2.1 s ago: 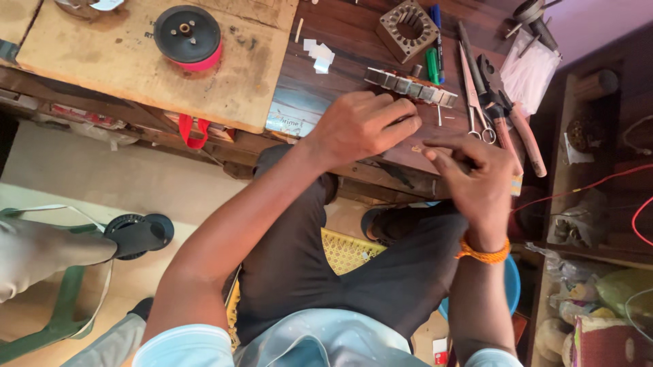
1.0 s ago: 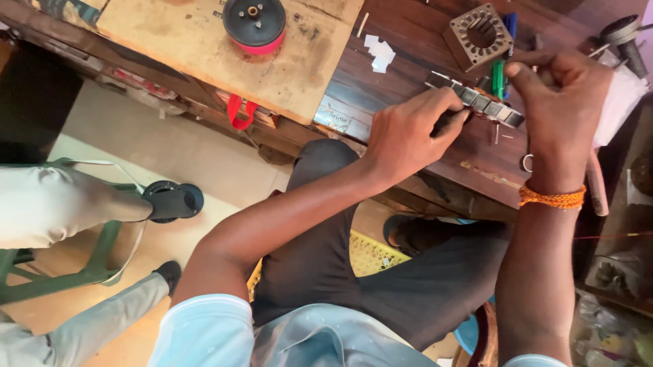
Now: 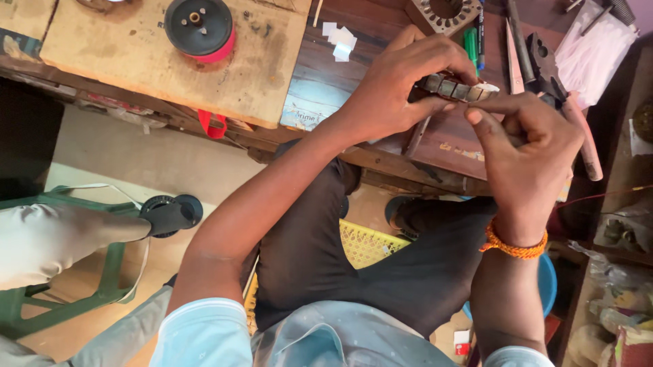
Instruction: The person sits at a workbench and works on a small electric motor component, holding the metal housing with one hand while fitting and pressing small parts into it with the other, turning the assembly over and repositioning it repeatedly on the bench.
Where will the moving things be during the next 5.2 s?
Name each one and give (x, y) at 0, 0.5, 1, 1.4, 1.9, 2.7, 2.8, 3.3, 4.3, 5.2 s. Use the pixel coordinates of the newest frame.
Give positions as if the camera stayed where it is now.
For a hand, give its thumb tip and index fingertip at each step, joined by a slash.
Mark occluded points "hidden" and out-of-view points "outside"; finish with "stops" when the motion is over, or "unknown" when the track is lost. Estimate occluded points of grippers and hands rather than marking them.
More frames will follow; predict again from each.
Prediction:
left hand: (450, 107)/(464, 78) (454, 105)/(468, 76) (440, 118)/(451, 110) (440, 105)/(425, 102) (446, 103)/(446, 91) (447, 130)/(459, 107) (440, 119)/(449, 109) (445, 123)/(450, 114) (454, 105)/(453, 89) (455, 103)/(476, 67)
right hand: (475, 115)/(483, 109) (478, 109)/(485, 106) (454, 132)/(463, 129) (469, 91)/(481, 89) (494, 52)/(497, 51) (455, 133)/(460, 128) (455, 141)/(461, 134) (478, 138)/(481, 127) (502, 47)/(503, 44) (497, 86)/(499, 87)

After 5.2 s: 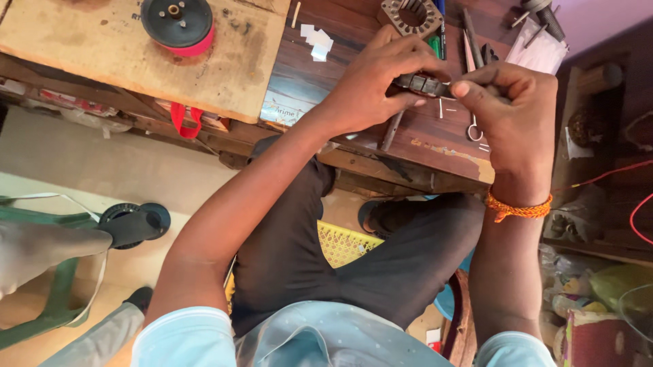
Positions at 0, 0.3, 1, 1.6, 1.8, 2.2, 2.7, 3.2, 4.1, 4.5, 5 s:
round metal stator with copper windings: (418, 85) (419, 85) (426, 84) (413, 78) (415, 79) (426, 86) (428, 88) (419, 78) (422, 85) (430, 91) (414, 81)
left hand: (420, 104)/(438, 71) (422, 104)/(441, 74) (407, 112)/(418, 103) (409, 97)/(392, 98) (409, 92)/(392, 94) (427, 100)/(459, 45) (419, 107)/(441, 96) (414, 97)/(400, 91) (418, 101)/(456, 49) (415, 99)/(441, 79) (408, 101)/(400, 98)
right hand: (456, 87)/(458, 89) (445, 96)/(447, 96) (432, 138)/(437, 136) (431, 55)/(439, 53) (435, 50)/(440, 48) (466, 76)/(467, 76) (426, 119)/(432, 120) (451, 104)/(459, 98) (468, 72)/(469, 73) (435, 123)/(438, 122) (448, 129)/(452, 124)

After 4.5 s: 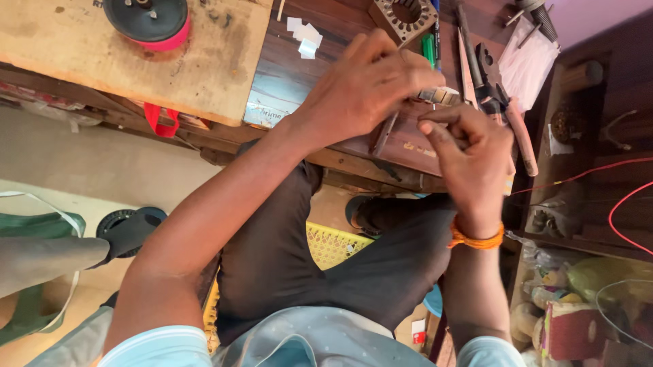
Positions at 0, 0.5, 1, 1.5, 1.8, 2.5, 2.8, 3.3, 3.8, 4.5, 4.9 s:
round metal stator with copper windings: (424, 94) (408, 82) (412, 82) (421, 90) (426, 91) (405, 79) (407, 81) (415, 83) (419, 90) (406, 79) (408, 79)
left hand: (408, 101)/(436, 82) (402, 103)/(394, 101) (400, 96)/(393, 93) (410, 100)/(438, 65) (404, 117)/(428, 103) (396, 96)/(380, 95) (398, 98)/(385, 97) (402, 101)/(407, 91) (406, 94)/(438, 67) (399, 103)/(388, 102) (397, 96)/(387, 90)
right hand: (428, 125)/(431, 125) (442, 133)/(446, 128) (433, 48)/(441, 46) (445, 106)/(448, 102) (416, 122)/(424, 124) (420, 56)/(430, 56) (426, 57)/(431, 60) (446, 50)/(450, 51) (451, 102)/(456, 103) (433, 123)/(437, 115) (424, 54)/(430, 54)

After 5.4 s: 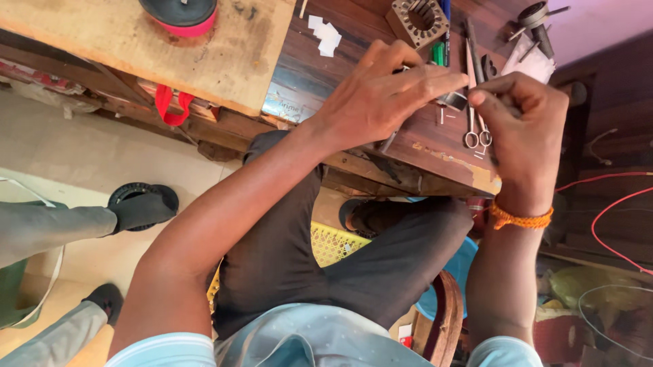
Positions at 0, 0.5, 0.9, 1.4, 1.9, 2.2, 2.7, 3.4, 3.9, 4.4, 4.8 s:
round metal stator with copper windings: (433, 96) (434, 91) (425, 82) (423, 81) (428, 88) (430, 93) (433, 94) (418, 80) (423, 84) (434, 93) (431, 90)
left hand: (423, 102)/(462, 79) (416, 112)/(438, 105) (420, 105)/(411, 99) (409, 95)/(397, 90) (411, 100)/(418, 87) (420, 104)/(452, 69) (422, 109)/(448, 88) (406, 100)/(396, 94) (407, 98)/(397, 92) (424, 108)/(456, 75) (418, 102)/(444, 84)
right hand: (470, 97)/(471, 95) (430, 125)/(440, 128) (457, 114)/(463, 111) (437, 51)/(441, 55) (454, 72)/(458, 73) (466, 96)/(467, 95) (432, 124)/(435, 121) (446, 61)/(452, 60) (438, 51)/(444, 54) (479, 92)/(480, 96) (435, 120)/(440, 119)

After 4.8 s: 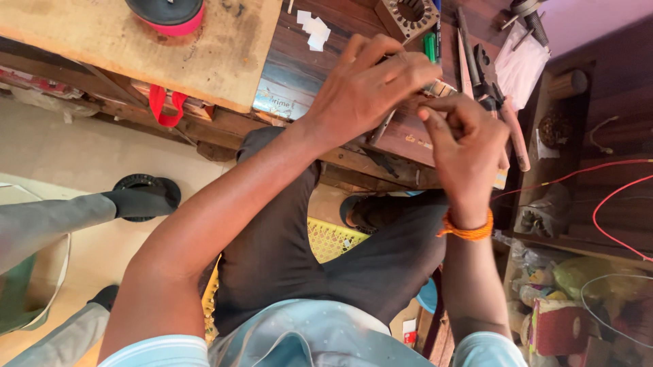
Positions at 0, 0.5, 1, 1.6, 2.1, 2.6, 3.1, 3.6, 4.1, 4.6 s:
round metal stator with copper windings: (420, 82) (411, 75) (412, 75) (418, 81) (421, 83) (419, 81) (401, 70) (408, 74) (420, 82) (411, 80)
left hand: (409, 94)/(432, 74) (405, 94)/(394, 91) (398, 89)/(389, 85) (410, 94)/(442, 54) (417, 97)/(443, 62) (410, 116)/(419, 97) (392, 94)/(385, 85) (395, 88)/(386, 83) (404, 98)/(418, 77) (410, 99)/(429, 46)
right hand: (427, 112)/(432, 110) (445, 109)/(450, 101) (438, 51)/(439, 48) (448, 94)/(452, 91) (454, 83)/(458, 83) (417, 123)/(423, 120) (427, 67)/(434, 65) (425, 53)/(430, 51) (450, 50)/(456, 50) (440, 94)/(444, 95)

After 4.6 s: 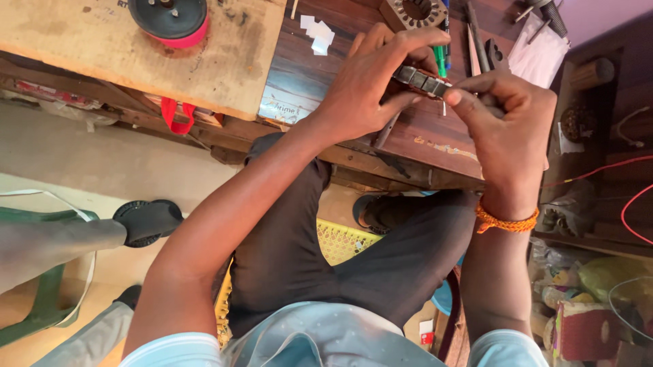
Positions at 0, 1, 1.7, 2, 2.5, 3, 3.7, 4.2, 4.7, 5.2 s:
round metal stator with copper windings: (418, 81) (414, 73) (414, 75) (415, 75) (421, 82) (438, 88) (407, 84) stops
left hand: (418, 99)/(435, 45) (405, 94)/(395, 89) (400, 95)/(390, 91) (405, 88)/(394, 86) (416, 97)/(441, 47) (410, 95)/(434, 72) (408, 98)/(419, 64) (395, 125)/(404, 118) (392, 107)/(410, 91) (387, 126)/(404, 118)
right hand: (449, 93)/(454, 94) (449, 99)/(456, 94) (441, 53)/(443, 53) (444, 46)/(448, 46) (456, 90)/(458, 87) (418, 114)/(419, 105) (415, 126)/(418, 116) unknown

